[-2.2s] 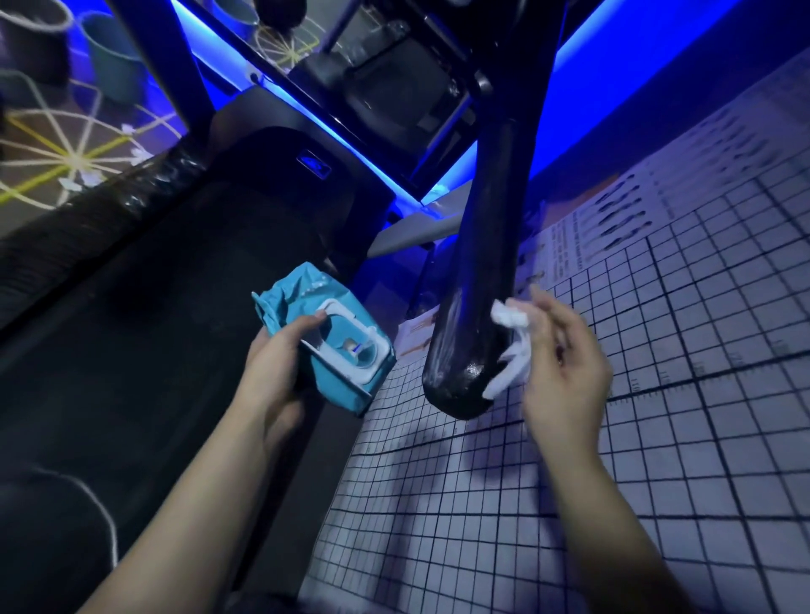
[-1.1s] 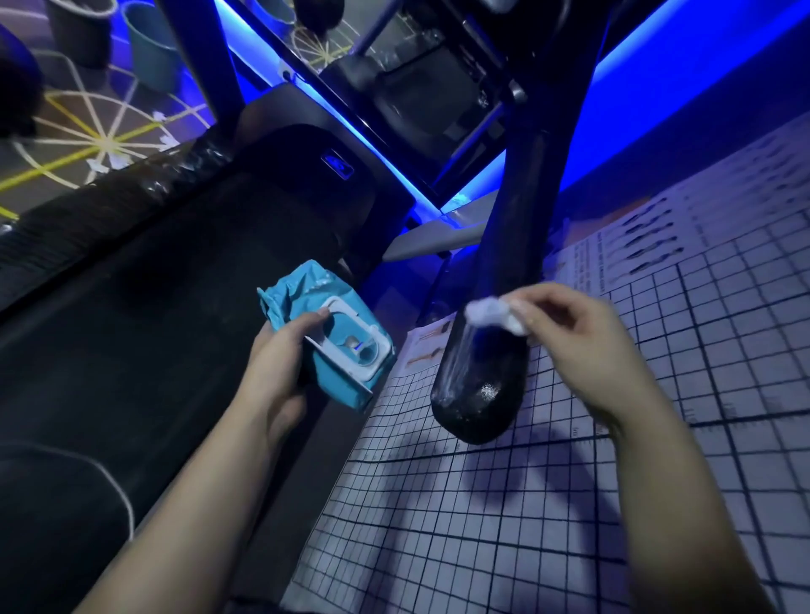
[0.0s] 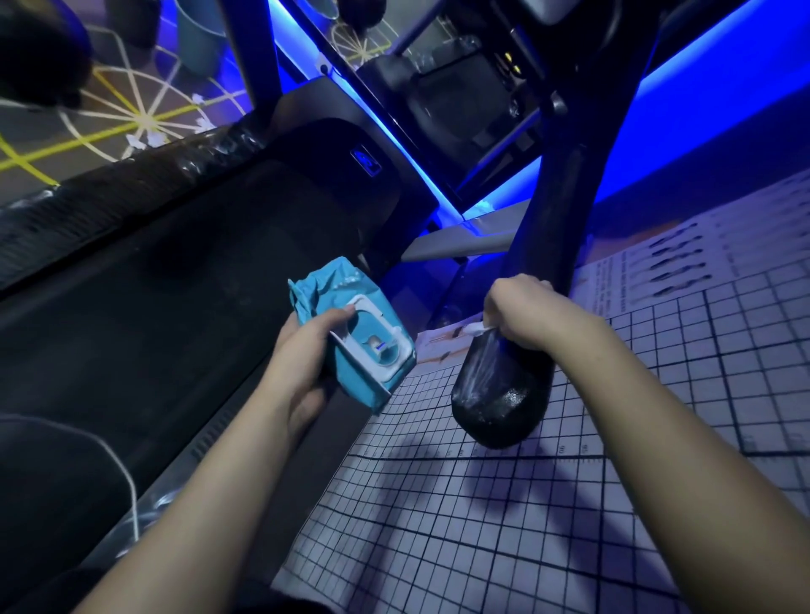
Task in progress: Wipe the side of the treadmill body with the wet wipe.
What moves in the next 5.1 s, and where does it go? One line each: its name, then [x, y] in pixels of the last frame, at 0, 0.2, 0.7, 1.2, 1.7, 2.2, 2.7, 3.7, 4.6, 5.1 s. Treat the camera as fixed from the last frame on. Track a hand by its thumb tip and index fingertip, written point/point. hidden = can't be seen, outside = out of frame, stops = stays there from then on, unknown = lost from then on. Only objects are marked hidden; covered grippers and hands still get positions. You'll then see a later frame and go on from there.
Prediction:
teal wet wipe pack: [356, 333] [348, 327] [330, 323] [326, 338] [204, 360] [54, 521] [77, 523] [178, 431] [265, 396] [245, 378]
white wet wipe: [476, 328] [475, 339] [463, 374] [453, 423] [406, 463] [342, 543] [351, 547] [473, 373] [459, 341] [447, 387]
left hand: [357, 314]/[352, 296] [348, 307]/[342, 289] [331, 303]/[328, 287] [328, 318]/[325, 303] [201, 334]/[220, 314] [36, 506]/[101, 454] [70, 508]/[116, 454] [172, 408]/[203, 383] [265, 377]/[269, 358] [243, 356]/[249, 335]
right hand: [497, 319]/[486, 320] [501, 328]/[482, 326] [489, 363]/[471, 369] [478, 421]/[461, 425] [428, 470]/[426, 457] [334, 580]/[344, 552] [340, 571]/[347, 566] [475, 402]/[484, 374] [482, 337]/[473, 343] [473, 362]/[467, 366]

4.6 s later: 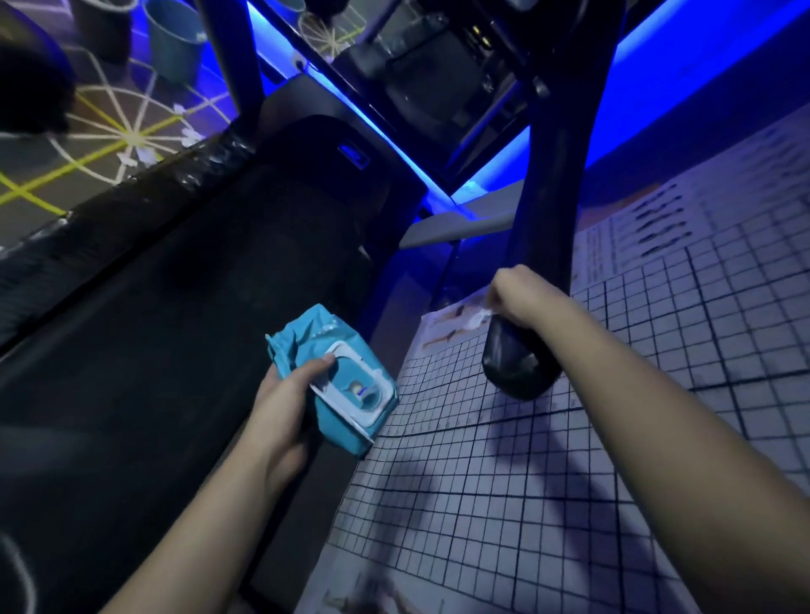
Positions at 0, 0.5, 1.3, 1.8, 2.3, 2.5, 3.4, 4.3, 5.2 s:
teal wet wipe pack: [335, 377] [319, 363] [321, 368] [321, 384] [328, 375] [332, 379] [339, 371] [349, 399] [316, 370]
white wet wipe: [482, 315] [478, 354] [485, 318] [479, 368] [481, 323] [482, 346] [542, 344] [460, 379] [500, 308]
left hand: [335, 361]/[332, 346] [318, 345]/[315, 328] [321, 349]/[316, 335] [321, 365]/[318, 349] [326, 356]/[322, 340] [330, 360]/[324, 343] [344, 354]/[341, 340] [356, 383]/[352, 369] [321, 353]/[319, 338]
right hand: [501, 309]/[494, 315] [498, 331]/[493, 335] [491, 314]/[488, 315] [485, 358]/[481, 360] [485, 323]/[471, 310] [493, 342]/[479, 345] [545, 347]/[551, 332] [458, 404]/[452, 380] [499, 305]/[496, 299]

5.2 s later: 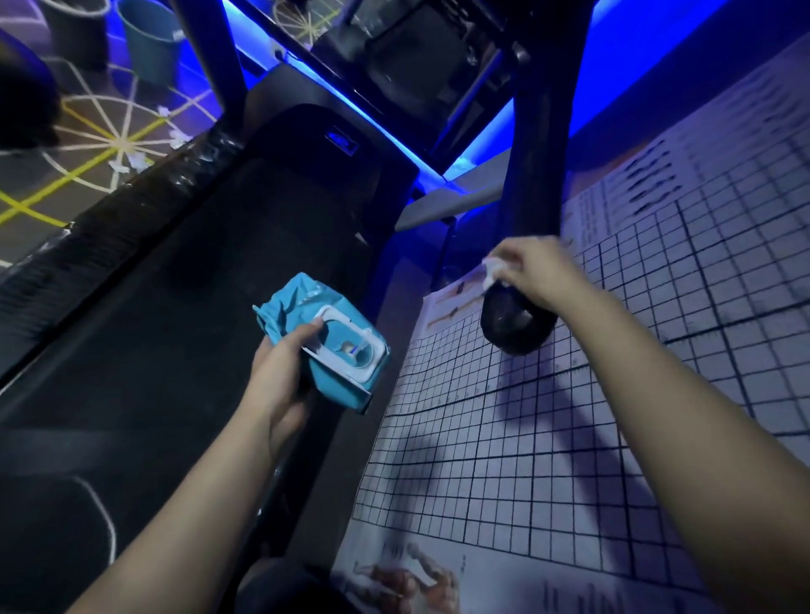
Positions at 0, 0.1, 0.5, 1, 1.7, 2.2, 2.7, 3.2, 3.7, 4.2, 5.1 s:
teal wet wipe pack: [325, 341] [330, 339] [325, 330] [342, 330] [345, 332] [355, 326] [333, 331] [306, 318] [15, 324] [243, 343] [392, 303]
white wet wipe: [494, 270] [483, 300] [510, 264] [516, 264] [492, 260] [488, 343] [487, 272] [427, 365] [218, 367] [364, 376] [518, 304]
left hand: [328, 323]/[325, 312] [332, 322]/[331, 311] [326, 312]/[323, 300] [343, 315]/[341, 304] [346, 315]/[344, 303] [355, 309]/[353, 297] [329, 316]/[328, 306] [299, 302]/[306, 295] outside/[34, 281] [243, 321]/[262, 315] [394, 287]/[397, 284]
right hand: [492, 267]/[489, 263] [481, 300]/[483, 296] [503, 266]/[502, 260] [517, 266]/[512, 244] [506, 257]/[493, 243] [486, 328]/[475, 323] [491, 265]/[487, 264] [427, 360]/[423, 357] [218, 369]/[211, 356] [367, 387]/[363, 383] [514, 302]/[506, 302]

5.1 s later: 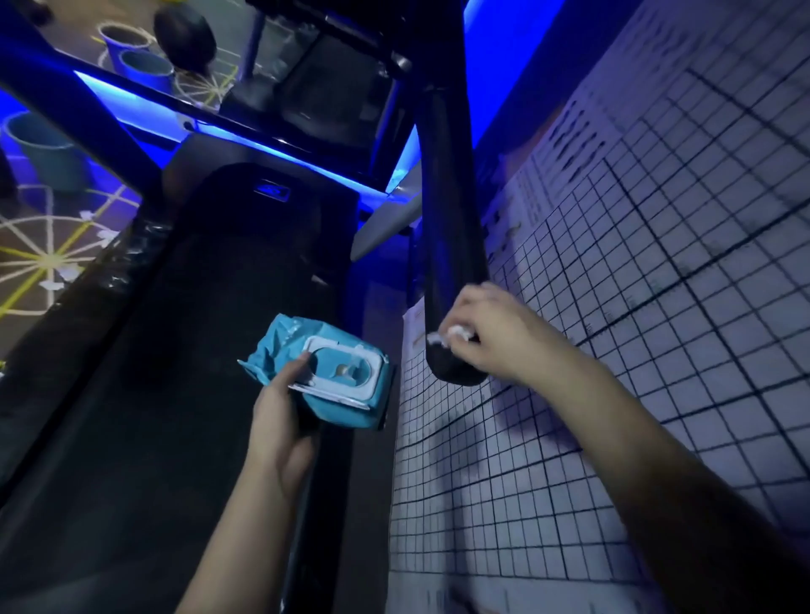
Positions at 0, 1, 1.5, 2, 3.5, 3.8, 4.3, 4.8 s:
teal wet wipe pack: [319, 372] [298, 365] [298, 357] [303, 353] [299, 369] [268, 380] outside outside
white wet wipe: [451, 335] [437, 329] [430, 314] [416, 265] [432, 312] [389, 412] [100, 551] hidden
left hand: [314, 356]/[322, 348] [288, 349]/[294, 341] [287, 345]/[291, 335] [291, 342]/[294, 334] [289, 355]/[287, 343] [255, 369]/[261, 356] outside outside
right hand: [444, 335]/[438, 337] [431, 339]/[433, 337] [421, 321]/[425, 321] [414, 261]/[417, 263] [435, 302]/[438, 302] [380, 406]/[379, 410] [87, 559]/[87, 559] outside

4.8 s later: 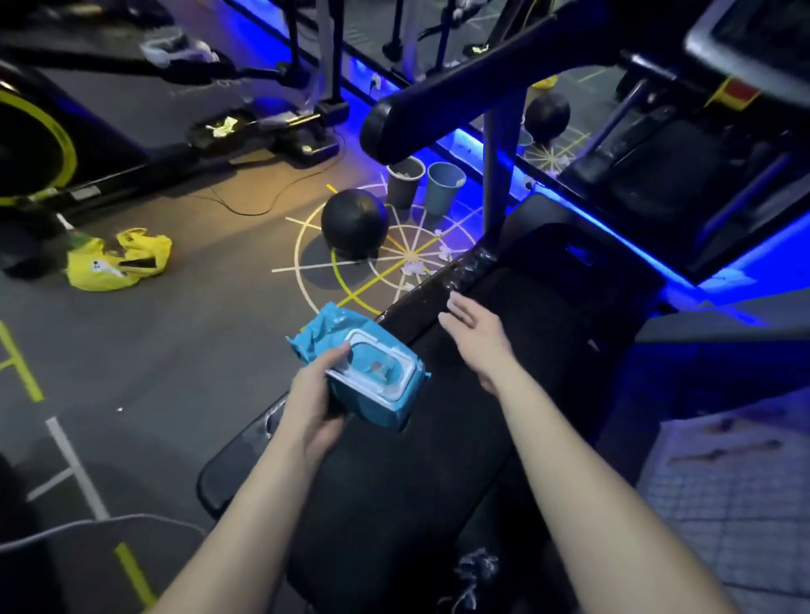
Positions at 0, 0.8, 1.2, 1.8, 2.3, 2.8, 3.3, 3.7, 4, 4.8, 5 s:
teal wet wipe pack: [362, 366] [471, 377] [507, 425] [560, 457] [522, 450] [578, 471] [601, 481] [568, 463] [555, 465] [558, 452] [544, 447]
left hand: [352, 349]/[358, 344] [485, 367]/[482, 350] [520, 416]/[519, 396] [574, 442]/[571, 419] [533, 434]/[532, 416] [595, 459]/[585, 434] [619, 474]/[602, 438] [588, 452]/[581, 430] [578, 450]/[555, 419] [584, 447]/[555, 407] [553, 443]/[536, 401]
right hand: [441, 319]/[448, 298] [504, 407]/[503, 401] [523, 454]/[528, 456] [594, 486]/[595, 469] [549, 490]/[545, 477] [621, 559]/[622, 556] [627, 530]/[626, 519] [597, 511]/[597, 511] [626, 515]/[622, 520] [589, 503]/[598, 521] [623, 530]/[603, 526]

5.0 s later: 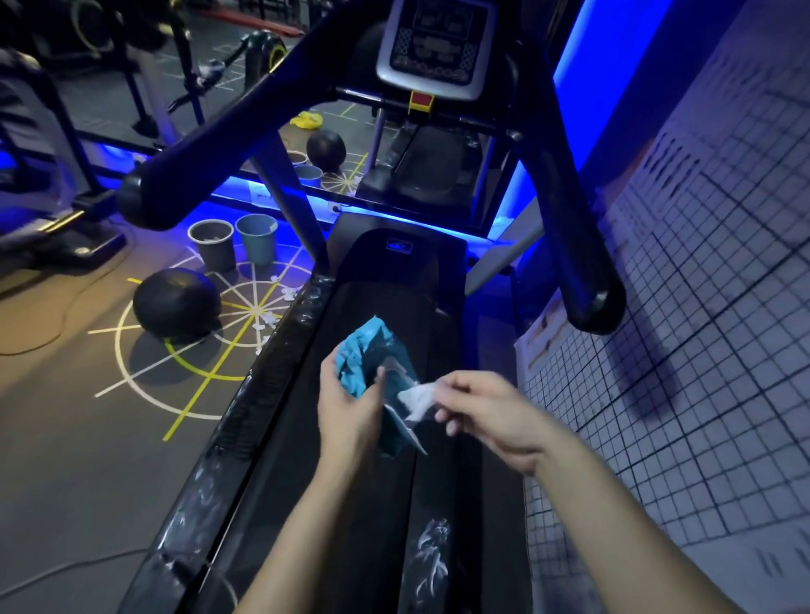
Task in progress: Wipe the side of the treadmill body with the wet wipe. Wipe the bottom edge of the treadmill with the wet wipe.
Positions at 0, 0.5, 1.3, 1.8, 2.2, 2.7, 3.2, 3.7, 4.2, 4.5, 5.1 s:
teal wet wipe pack: [376, 380] [409, 371] [474, 325] [485, 329] [452, 367] [440, 390] [384, 479] [340, 530] [375, 519] [382, 507] [379, 501]
white wet wipe: [419, 400] [505, 356] [575, 238] [558, 303] [582, 394] [535, 370] [485, 519] [408, 588] [453, 550] [462, 517] [440, 514]
left hand: [380, 373]/[356, 351] [415, 349]/[392, 341] [471, 314]/[458, 309] [483, 317]/[468, 312] [449, 356]/[437, 349] [437, 379]/[429, 370] [375, 461]/[384, 462] [334, 521]/[347, 525] [372, 512]/[379, 514] [378, 497]/[384, 499] [375, 492]/[383, 490]
right hand: [431, 396]/[425, 403] [557, 321]/[508, 326] [555, 267]/[556, 274] [559, 309]/[570, 316] [584, 384]/[596, 396] [553, 340]/[531, 352] [493, 505]/[481, 508] [426, 580]/[410, 573] [461, 549]/[460, 541] [465, 517]/[460, 511] [440, 524]/[441, 510]

